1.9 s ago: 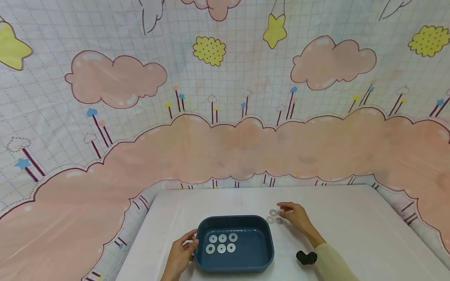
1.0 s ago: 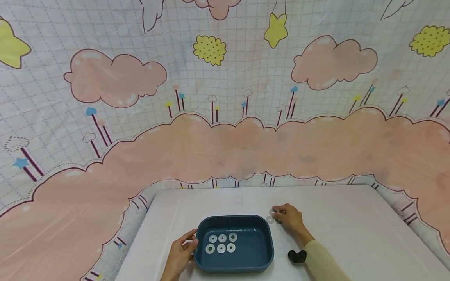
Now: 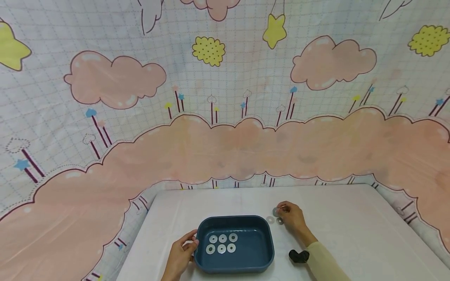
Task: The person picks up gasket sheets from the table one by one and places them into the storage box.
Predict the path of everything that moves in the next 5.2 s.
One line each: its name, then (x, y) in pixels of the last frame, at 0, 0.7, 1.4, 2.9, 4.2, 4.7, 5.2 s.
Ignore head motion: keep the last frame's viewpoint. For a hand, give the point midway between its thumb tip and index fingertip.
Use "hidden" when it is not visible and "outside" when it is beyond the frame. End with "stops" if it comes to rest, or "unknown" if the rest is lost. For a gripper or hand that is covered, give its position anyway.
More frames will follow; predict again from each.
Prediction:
silver metal washer: (276, 212) (280, 211) (284, 215) (260, 224) (225, 239) (216, 246) (211, 254)
right hand: (274, 210) (277, 208) (281, 213) (256, 221) (222, 236) (212, 242) (209, 251)

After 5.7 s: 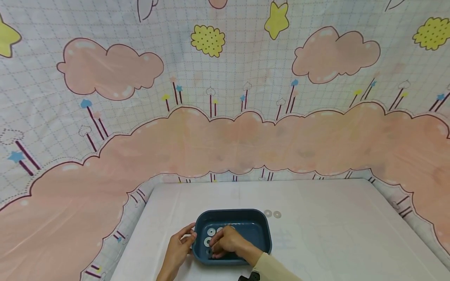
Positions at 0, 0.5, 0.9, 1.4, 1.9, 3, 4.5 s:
right hand: (206, 249) (207, 246) (213, 239) (226, 229) (247, 217) (277, 207) (273, 214)

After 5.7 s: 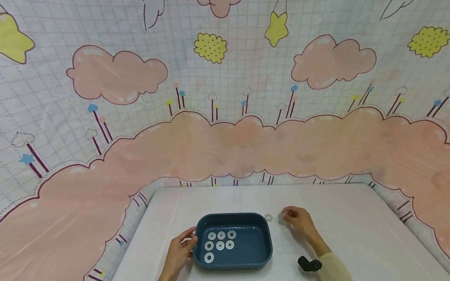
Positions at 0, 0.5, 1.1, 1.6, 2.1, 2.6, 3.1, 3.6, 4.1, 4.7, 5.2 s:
silver metal washer: (282, 216) (283, 215) (274, 215) (263, 219) (248, 226) (236, 234) (225, 240) (221, 249) (220, 254) stops
right hand: (278, 215) (280, 212) (270, 211) (259, 216) (244, 223) (233, 231) (223, 236) (219, 245) (218, 250) (218, 253) (221, 247)

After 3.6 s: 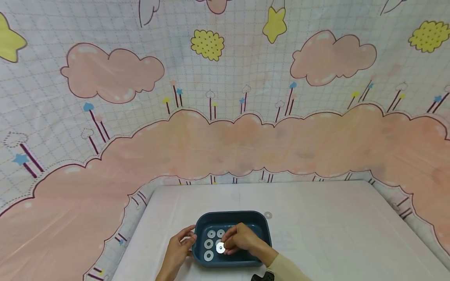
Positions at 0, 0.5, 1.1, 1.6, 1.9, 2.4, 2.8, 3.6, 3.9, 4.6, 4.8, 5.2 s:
right hand: (218, 244) (217, 249) (218, 251) (221, 245) (225, 239) (238, 230) (254, 220) (274, 209) (273, 208) (267, 211) (265, 212) (264, 214)

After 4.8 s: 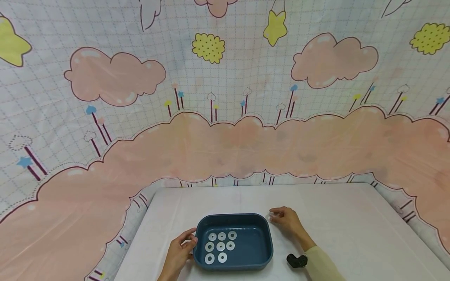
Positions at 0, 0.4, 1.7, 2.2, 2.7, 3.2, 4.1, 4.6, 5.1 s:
silver metal washer: (269, 218) (270, 218) (278, 218) (283, 217) (280, 218) (270, 225) (247, 235) (233, 244) (232, 253)
right hand: (266, 215) (265, 216) (274, 215) (280, 212) (277, 213) (266, 219) (244, 230) (231, 239) (229, 250)

